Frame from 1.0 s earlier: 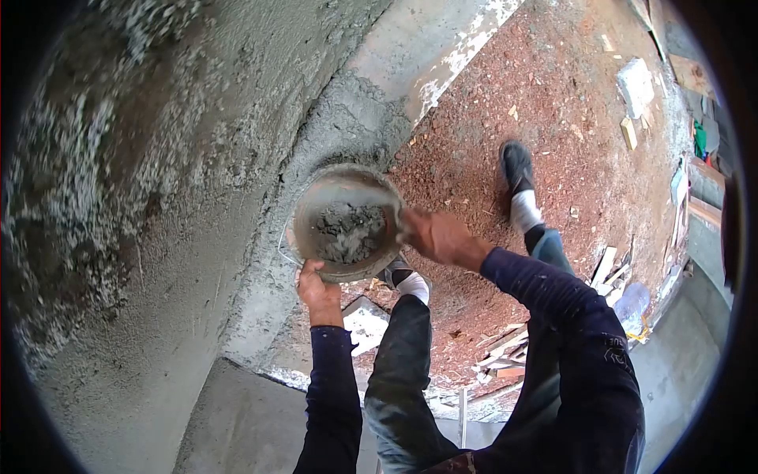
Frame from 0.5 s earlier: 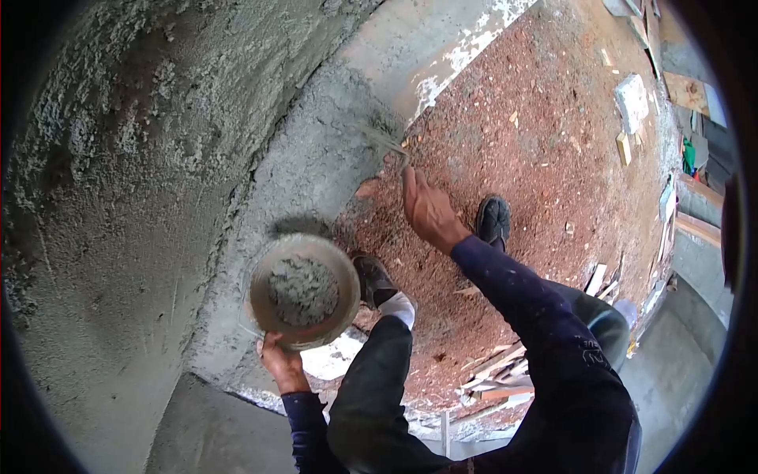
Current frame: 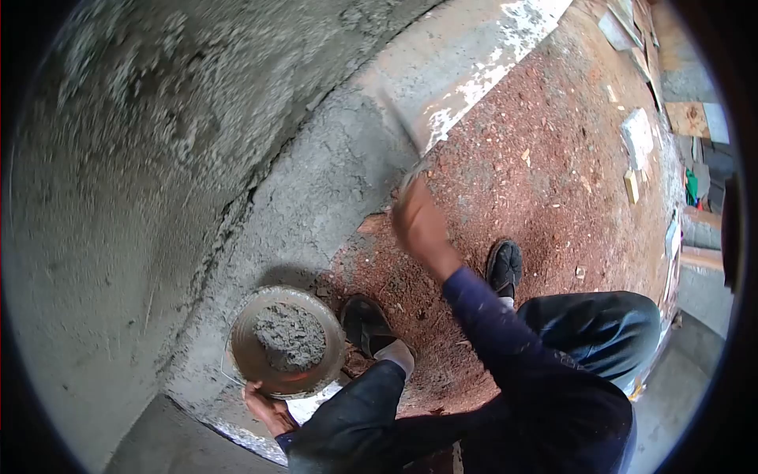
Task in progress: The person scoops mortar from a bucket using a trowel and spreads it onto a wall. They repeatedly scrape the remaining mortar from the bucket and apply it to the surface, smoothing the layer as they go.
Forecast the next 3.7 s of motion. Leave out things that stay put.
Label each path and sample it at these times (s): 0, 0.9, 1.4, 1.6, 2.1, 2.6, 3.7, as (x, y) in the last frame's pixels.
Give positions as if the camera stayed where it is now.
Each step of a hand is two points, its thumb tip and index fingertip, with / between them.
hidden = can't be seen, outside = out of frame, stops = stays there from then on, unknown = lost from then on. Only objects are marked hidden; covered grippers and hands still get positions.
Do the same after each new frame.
metal trowel with wooden handle: (409, 140) (378, 121) (360, 142) (363, 162) (403, 156) (360, 166) (457, 151)
left hand: (256, 381)/(251, 377) (251, 379)/(249, 378) (250, 379)/(245, 379) (247, 376)/(243, 375) (248, 379)/(244, 377) (241, 368)/(237, 366) (288, 383)/(284, 381)
right hand: (400, 198)/(411, 184) (389, 175)/(392, 158) (382, 187)/(388, 172) (384, 206)/(389, 192) (411, 189)/(415, 192) (362, 184)/(379, 190) (484, 207)/(484, 203)

